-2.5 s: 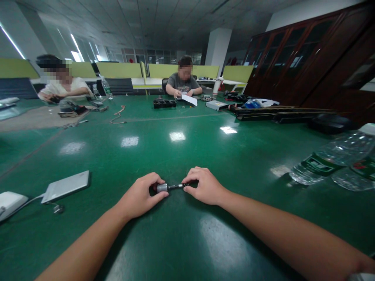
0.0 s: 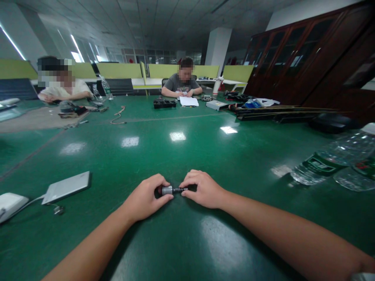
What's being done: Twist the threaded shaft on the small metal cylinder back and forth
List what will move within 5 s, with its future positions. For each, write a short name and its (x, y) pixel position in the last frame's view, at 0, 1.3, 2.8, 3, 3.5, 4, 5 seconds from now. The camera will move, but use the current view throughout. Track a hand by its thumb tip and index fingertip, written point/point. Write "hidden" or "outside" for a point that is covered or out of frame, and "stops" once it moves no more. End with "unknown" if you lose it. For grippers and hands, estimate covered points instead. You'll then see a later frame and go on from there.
black threaded tube: (187, 188) (193, 182) (186, 189) (186, 189) (186, 188) (187, 189) (189, 186)
right hand: (182, 193)/(178, 190) (189, 186)/(185, 185) (179, 195)/(175, 191) (179, 194)/(175, 191) (180, 194)/(176, 191) (180, 197)/(178, 192) (183, 192)/(182, 189)

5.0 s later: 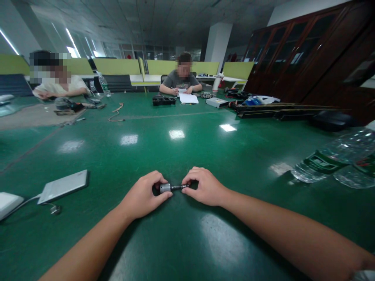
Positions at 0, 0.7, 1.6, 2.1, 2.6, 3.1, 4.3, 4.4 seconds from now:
right hand: (183, 190)/(183, 188) (185, 186)/(184, 184) (179, 195)/(175, 191) (182, 195)/(177, 191) (184, 195)/(179, 192) (182, 193)/(181, 190) (186, 188)/(184, 187) (186, 187)/(185, 185)

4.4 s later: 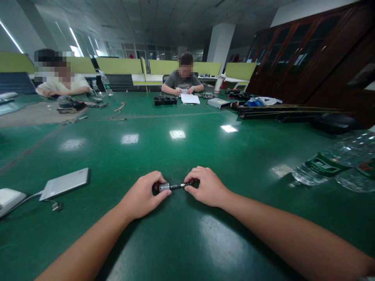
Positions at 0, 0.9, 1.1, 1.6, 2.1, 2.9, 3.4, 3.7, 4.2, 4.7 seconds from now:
small metal cylinder with shaft: (164, 187) (168, 191) (169, 189) (170, 191) (171, 192) (169, 191) (168, 190) (167, 189) (165, 188) (163, 189)
black threaded tube: (192, 183) (189, 186) (188, 187) (187, 189) (188, 189) (188, 188) (189, 187) (190, 186) (190, 184) (193, 180)
left hand: (170, 191)/(165, 188) (174, 199)/(169, 191) (174, 195)/(172, 190) (176, 196)/(173, 191) (176, 198)/(173, 192) (175, 197)/(172, 192) (173, 196)/(171, 191) (172, 195)/(169, 190) (171, 194)/(167, 189) (170, 193)/(166, 189)
right hand: (187, 187)/(185, 185) (183, 192)/(177, 185) (182, 193)/(177, 188) (179, 196)/(176, 191) (181, 196)/(177, 192) (181, 195)/(179, 191) (183, 193)/(181, 190) (183, 192)/(182, 189) (184, 190)/(183, 187) (187, 184)/(186, 182)

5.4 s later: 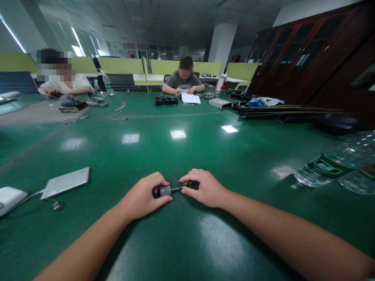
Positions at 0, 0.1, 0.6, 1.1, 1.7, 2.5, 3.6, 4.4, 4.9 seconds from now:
right hand: (183, 190)/(179, 185) (182, 192)/(177, 186) (182, 198)/(176, 191) (181, 198)/(176, 192) (182, 197)/(177, 193) (182, 197)/(181, 193) (183, 193)/(183, 190) (187, 187)/(186, 184) (184, 187)/(183, 184)

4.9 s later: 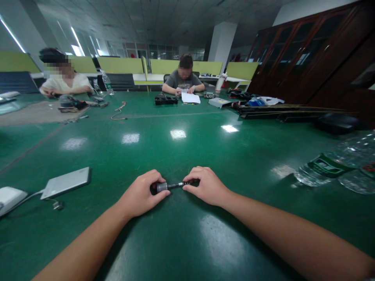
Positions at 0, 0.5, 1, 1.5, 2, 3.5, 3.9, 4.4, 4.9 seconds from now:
small metal cylinder with shaft: (162, 187) (164, 188) (169, 192) (171, 192) (171, 192) (167, 191) (166, 190) (164, 189) (164, 188)
black threaded tube: (192, 183) (190, 185) (189, 188) (188, 190) (188, 190) (189, 189) (190, 188) stops
left hand: (168, 191)/(164, 187) (169, 193)/(168, 189) (172, 198)/(172, 191) (175, 198)/(172, 192) (175, 198)/(172, 193) (172, 197)/(169, 192) (171, 195)/(168, 191) (169, 194)/(167, 190) (168, 192)/(165, 189)
right hand: (184, 187)/(183, 184) (182, 191)/(181, 186) (181, 196)/(177, 191) (181, 197)/(177, 192) (181, 197)/(178, 194) (182, 196)/(182, 192) (183, 195)/(183, 192) (183, 193)/(183, 190) (184, 192)/(184, 190)

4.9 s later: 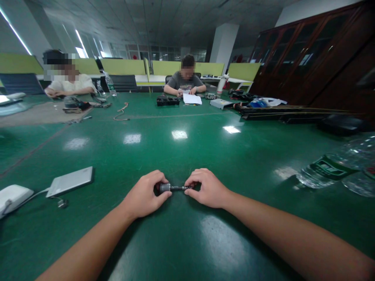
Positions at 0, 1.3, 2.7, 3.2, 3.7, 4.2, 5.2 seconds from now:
small metal cylinder with shaft: (165, 187) (170, 191) (172, 192) (172, 191) (170, 192) (168, 190) (164, 186)
left hand: (169, 192)/(167, 188) (175, 198)/(172, 191) (178, 198)/(176, 192) (177, 198)/(175, 192) (175, 197)/(173, 191) (173, 196)/(171, 190) (169, 190)/(167, 187)

